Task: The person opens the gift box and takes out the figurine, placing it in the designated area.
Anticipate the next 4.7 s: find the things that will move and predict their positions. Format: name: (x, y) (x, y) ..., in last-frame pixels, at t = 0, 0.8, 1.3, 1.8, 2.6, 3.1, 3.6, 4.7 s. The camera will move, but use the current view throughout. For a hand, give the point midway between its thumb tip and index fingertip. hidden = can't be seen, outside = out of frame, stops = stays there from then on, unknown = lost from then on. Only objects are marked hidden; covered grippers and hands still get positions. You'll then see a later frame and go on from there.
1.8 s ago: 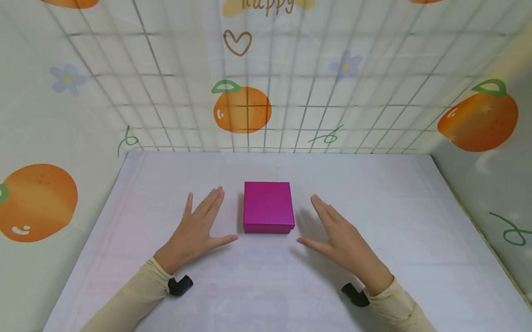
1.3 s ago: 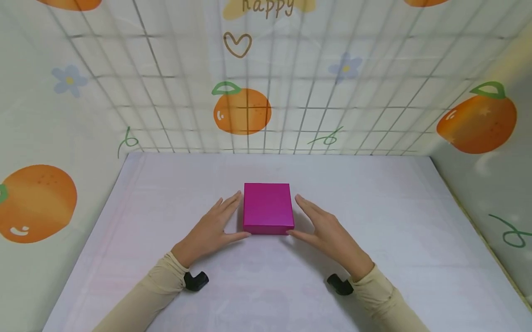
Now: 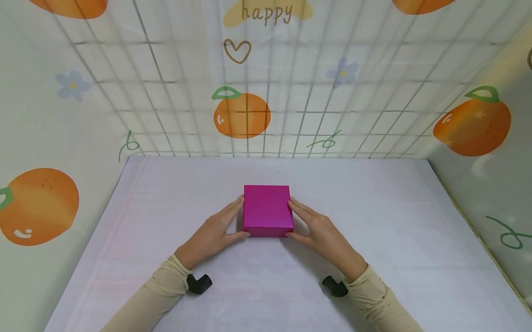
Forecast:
magenta gift box lid: (268, 207) (268, 205) (265, 204) (257, 202) (247, 202) (236, 196) (228, 194) (214, 193)
left hand: (265, 214) (265, 211) (261, 211) (251, 206) (240, 198) (234, 200) (225, 195) (215, 202)
right hand: (304, 217) (305, 214) (303, 213) (296, 211) (286, 203) (281, 197) (273, 196) (252, 196)

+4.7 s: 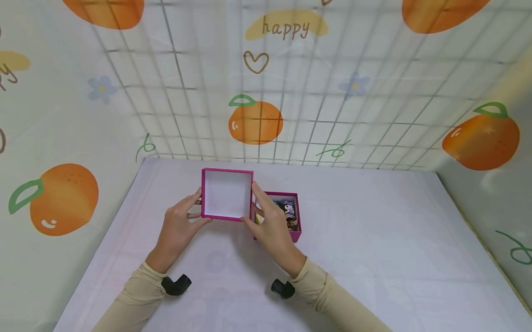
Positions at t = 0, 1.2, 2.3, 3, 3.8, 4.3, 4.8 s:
magenta gift box lid: (227, 195) (215, 214) (213, 219) stops
left hand: (227, 203) (217, 221) (216, 225) (216, 226) (241, 214) (269, 215) (279, 210)
right hand: (263, 199) (250, 213) (249, 228) (250, 229) (292, 204) (303, 209) (303, 211)

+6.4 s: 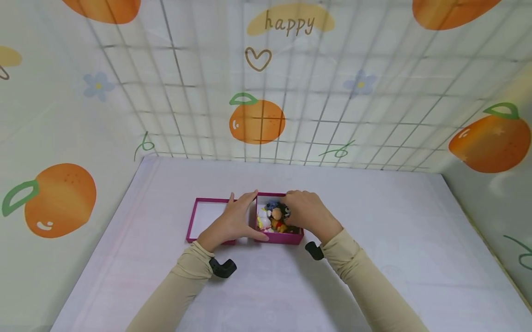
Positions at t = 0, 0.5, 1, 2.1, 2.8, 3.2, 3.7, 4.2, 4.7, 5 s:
black and purple Kuromi figurine: (286, 211) (287, 211) (287, 210) (285, 211) (285, 210) (287, 207) (295, 203) (314, 206) (321, 215) (321, 217)
right hand: (301, 213) (302, 213) (296, 210) (297, 211) (296, 210) (297, 207) (306, 204) (324, 206) (331, 213) (332, 216)

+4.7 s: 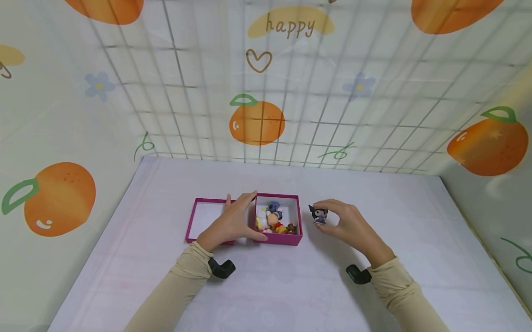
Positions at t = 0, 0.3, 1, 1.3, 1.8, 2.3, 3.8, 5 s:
right hand: (330, 214) (331, 217) (333, 216) (334, 219) (334, 217) (334, 216) (296, 213) (277, 220)

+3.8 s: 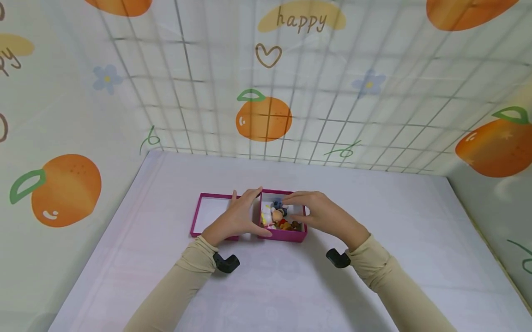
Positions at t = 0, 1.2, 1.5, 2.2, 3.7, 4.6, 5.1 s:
right hand: (301, 210) (282, 217) (282, 217) (286, 209) stops

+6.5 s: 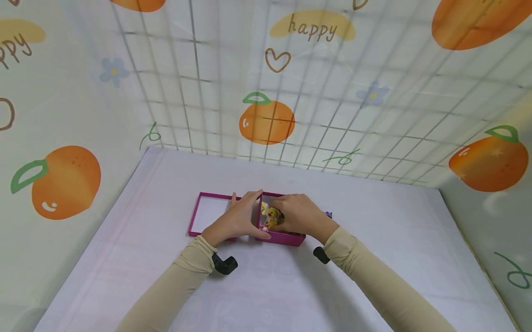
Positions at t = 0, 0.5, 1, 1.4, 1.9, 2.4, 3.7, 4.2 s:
yellow and white figurine: (272, 215) (274, 213) (281, 211) (294, 206) (314, 204) (333, 211) (347, 222) (348, 222)
right hand: (286, 217) (288, 214) (296, 212) (308, 206) (330, 204) (345, 210) (359, 221) (359, 220)

